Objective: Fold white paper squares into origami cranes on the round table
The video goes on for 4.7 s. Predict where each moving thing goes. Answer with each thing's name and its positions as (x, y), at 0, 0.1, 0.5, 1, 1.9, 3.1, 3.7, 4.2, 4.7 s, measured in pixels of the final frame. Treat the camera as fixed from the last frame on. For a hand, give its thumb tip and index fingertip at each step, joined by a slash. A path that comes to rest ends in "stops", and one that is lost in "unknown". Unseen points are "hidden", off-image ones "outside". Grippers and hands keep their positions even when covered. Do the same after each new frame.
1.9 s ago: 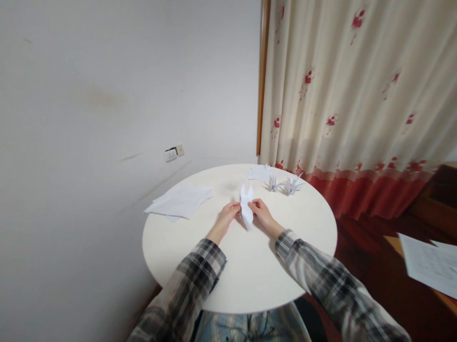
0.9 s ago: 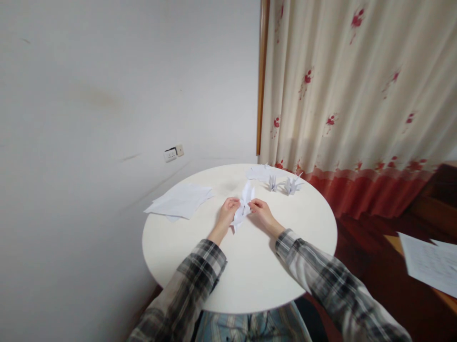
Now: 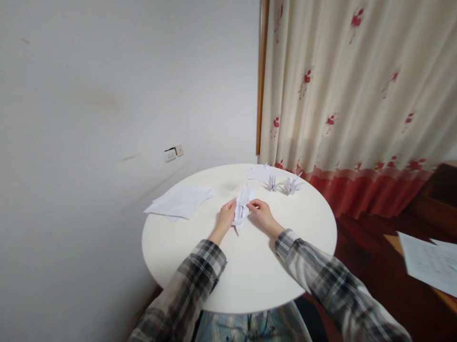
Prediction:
left hand: (240, 201)/(242, 203) (239, 201)/(241, 205) (243, 204)/(241, 206) (245, 206)/(241, 206) (241, 205)/(242, 202) (242, 207)/(236, 201) (239, 205)/(233, 200) stops
right hand: (248, 205)/(247, 207) (248, 204)/(248, 207) (251, 203)/(254, 203) (249, 205)/(253, 203) (253, 201)/(253, 203) (246, 211)/(246, 213) stops

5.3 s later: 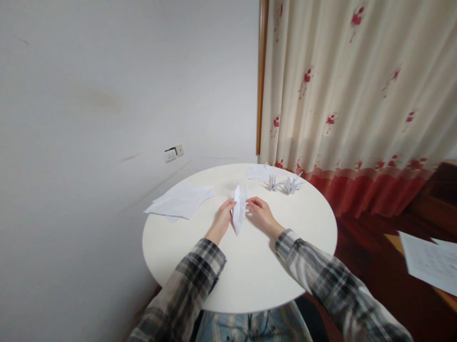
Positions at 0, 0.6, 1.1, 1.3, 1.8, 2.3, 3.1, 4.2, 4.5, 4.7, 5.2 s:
white origami paper: (239, 208) (241, 210) (240, 211) (239, 212) (239, 211) (241, 212) (243, 210) (241, 219) (247, 206) (244, 208) (249, 212)
left hand: (238, 203)/(239, 200) (243, 206)/(242, 202) (242, 206)/(241, 203) (242, 206)/(241, 204) (240, 205)/(241, 203) (243, 206)/(243, 203) (239, 204)/(240, 201) (231, 199)/(229, 198) (239, 203)/(238, 198) (243, 208)/(238, 194) (240, 214)/(244, 201)
right hand: (249, 203)/(248, 204) (249, 204)/(248, 202) (247, 205)/(251, 206) (247, 205)/(253, 208) (248, 208)/(248, 204) (245, 209)/(248, 208) (248, 207)/(252, 205) (244, 216)/(246, 212) (251, 204)/(253, 202) stops

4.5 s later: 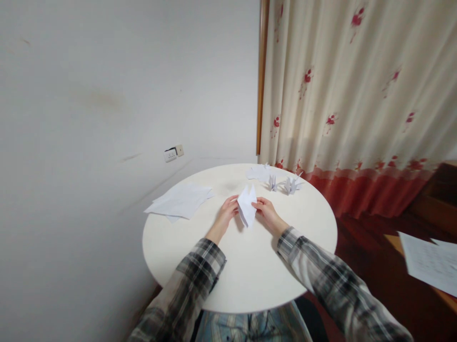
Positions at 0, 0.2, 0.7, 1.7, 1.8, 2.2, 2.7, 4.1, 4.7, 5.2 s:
white origami paper: (247, 206) (244, 208) (249, 212) (258, 214) (259, 215) (257, 217) (254, 214) (252, 203) (253, 206) (247, 201)
left hand: (239, 203)/(238, 198) (243, 208)/(238, 194) (240, 214)/(244, 201) (239, 209)/(246, 209) (239, 209)/(246, 209) (238, 210)/(244, 209) (243, 212)/(247, 210) (233, 202)/(234, 209) (245, 210)/(236, 205) (233, 202)/(234, 203)

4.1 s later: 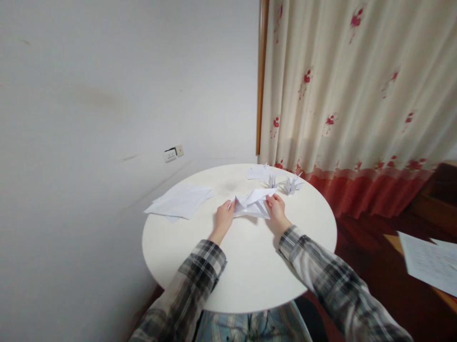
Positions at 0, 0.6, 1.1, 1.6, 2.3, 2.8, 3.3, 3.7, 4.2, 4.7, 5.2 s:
white origami paper: (253, 203) (254, 206) (247, 201) (248, 205) (246, 201) (242, 202) (241, 203) stops
left hand: (234, 202)/(234, 210) (245, 210)/(236, 206) (234, 202)/(235, 203) (233, 201)/(236, 204) (225, 200)/(227, 203) (219, 201)/(221, 205) (220, 209)/(216, 204) (221, 208)/(224, 193) (233, 213)/(240, 207) (245, 216)/(241, 207) (246, 218)/(242, 207)

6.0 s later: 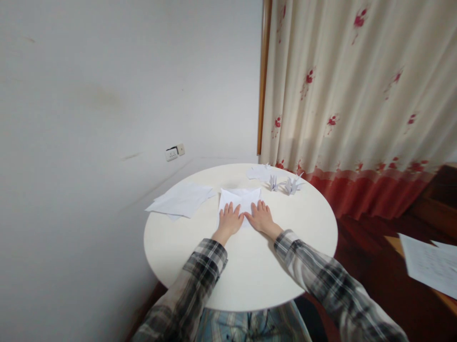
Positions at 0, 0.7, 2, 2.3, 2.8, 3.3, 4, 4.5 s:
white origami paper: (241, 206) (243, 209) (244, 212) (246, 213) (247, 216) (246, 213) (247, 218) (246, 220)
left hand: (242, 214)/(239, 205) (239, 210)/(233, 210) (234, 208)/(229, 209) (242, 215)/(246, 209) (241, 214)/(234, 206) (243, 213)/(235, 208) (239, 213)/(232, 205) (237, 212)/(231, 207)
right hand: (245, 213)/(253, 203) (254, 214)/(253, 206) (255, 208)/(256, 199) (246, 214)/(245, 207) (253, 211)/(259, 202) (258, 206)/(253, 198) (254, 214)/(257, 204) (255, 210)/(254, 199)

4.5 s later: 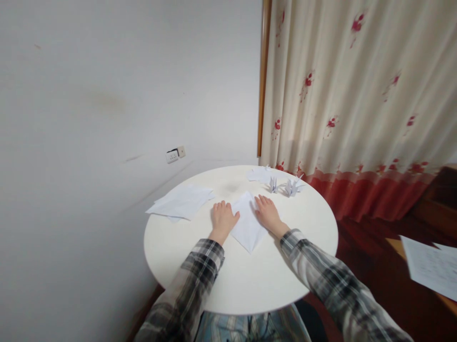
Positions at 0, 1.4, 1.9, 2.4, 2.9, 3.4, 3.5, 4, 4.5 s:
white origami paper: (246, 219) (248, 217) (247, 216) (248, 221) (248, 221) (249, 209) (248, 210) (239, 219) (243, 219)
left hand: (238, 211)/(231, 207) (243, 215)/(241, 207) (242, 211)/(234, 210) (245, 216)/(242, 207) (237, 212)/(229, 206) (249, 219)/(246, 209) (248, 218)/(243, 208) (245, 217)/(242, 208) (233, 211)/(224, 203)
right hand: (255, 210)/(254, 199) (245, 217)/(248, 208) (257, 210)/(259, 198) (245, 219)/(244, 210) (259, 211)/(264, 203) (265, 206)/(268, 197) (265, 208)/(261, 200) (246, 219)/(246, 209) (254, 214)/(258, 203)

